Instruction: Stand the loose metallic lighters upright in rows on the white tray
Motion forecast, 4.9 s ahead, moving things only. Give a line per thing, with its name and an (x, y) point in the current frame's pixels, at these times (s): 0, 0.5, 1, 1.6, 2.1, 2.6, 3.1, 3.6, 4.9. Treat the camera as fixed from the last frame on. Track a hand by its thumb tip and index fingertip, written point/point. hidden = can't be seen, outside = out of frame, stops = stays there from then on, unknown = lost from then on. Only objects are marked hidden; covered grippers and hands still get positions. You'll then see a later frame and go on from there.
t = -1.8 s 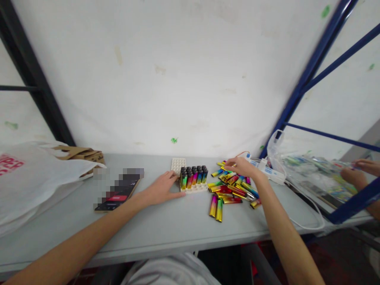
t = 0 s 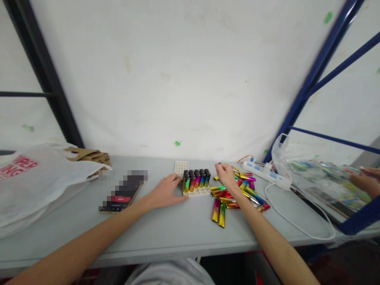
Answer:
silver and gold metallic lighter: (220, 167) (217, 168) (214, 167) (198, 183) stops

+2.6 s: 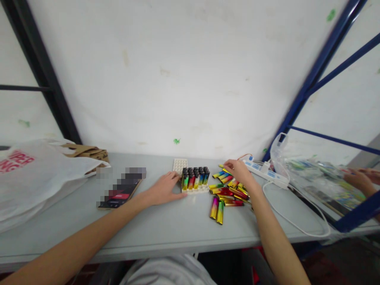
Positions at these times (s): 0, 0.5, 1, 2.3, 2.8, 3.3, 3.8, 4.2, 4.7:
green and gold metallic lighter: (226, 168) (226, 167) (224, 168) (220, 166) (221, 166) (211, 176) (201, 181) stops
right hand: (223, 167)/(223, 168) (226, 170)/(227, 169) (225, 170)/(226, 170) (213, 164)/(220, 172) (214, 163)/(219, 171) (207, 169)/(213, 176) (202, 181)/(209, 186) (202, 183)/(208, 188) (214, 165)/(225, 177)

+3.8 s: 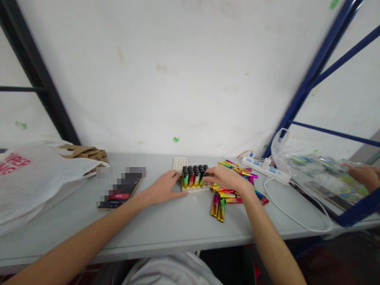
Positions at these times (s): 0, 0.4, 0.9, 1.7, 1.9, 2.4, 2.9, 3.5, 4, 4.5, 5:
red and gold metallic lighter: hidden hidden hidden (219, 169) (218, 164) (221, 166) (222, 158) (219, 161) (214, 176) (207, 179) (207, 178)
right hand: (203, 179)/(210, 184) (203, 181)/(208, 186) (214, 163)/(225, 175) (218, 173)/(218, 171) (217, 164)/(216, 160) (217, 157)/(219, 166) (217, 158)/(222, 165) (213, 161)/(216, 166) (210, 171)/(213, 175) (209, 179)/(209, 181) (220, 185)/(216, 182)

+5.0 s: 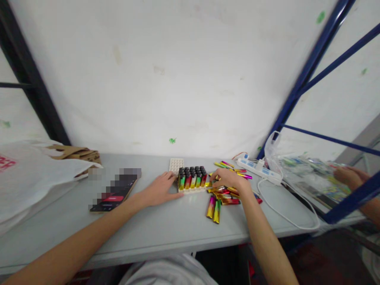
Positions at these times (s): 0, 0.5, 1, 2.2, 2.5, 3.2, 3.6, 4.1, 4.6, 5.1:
green and gold metallic lighter: (215, 177) (217, 163) (212, 164) (207, 163) (195, 179) (182, 184) stops
right hand: (215, 186)/(211, 183) (214, 163)/(213, 163) (210, 155)/(208, 166) (199, 161)/(206, 170) (191, 173)/(201, 181) (181, 187)/(187, 191) (189, 185)/(196, 191) (216, 169)/(219, 167) (212, 168)/(212, 163) (214, 158)/(214, 155)

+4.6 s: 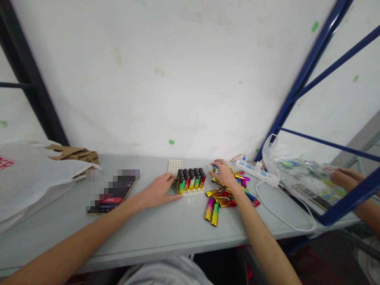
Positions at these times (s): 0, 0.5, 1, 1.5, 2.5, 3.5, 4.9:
blue and gold metallic lighter: (214, 169) (216, 161) (218, 162) (214, 166) (201, 182) (186, 185) (186, 185)
right hand: (210, 170)/(211, 165) (213, 159)/(213, 157) (210, 159)/(217, 168) (208, 164)/(212, 172) (198, 176)/(207, 182) (184, 189)/(195, 194) (214, 156)/(215, 162)

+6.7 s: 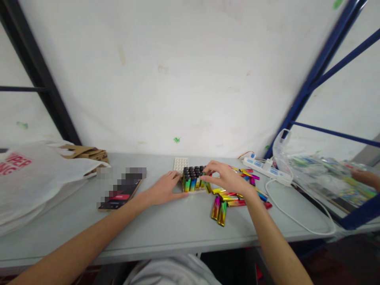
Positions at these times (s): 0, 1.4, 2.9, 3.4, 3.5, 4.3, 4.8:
green and gold metallic lighter: (207, 182) (198, 183) stops
silver and gold metallic lighter: hidden hidden (229, 159) (228, 163) (229, 159) (223, 162) (215, 173)
right hand: (202, 177)/(205, 179) (231, 153)/(233, 167) (227, 157)/(225, 157) (227, 153)/(223, 160) (226, 153)/(224, 160) (219, 160)/(226, 169) (211, 167)/(219, 176)

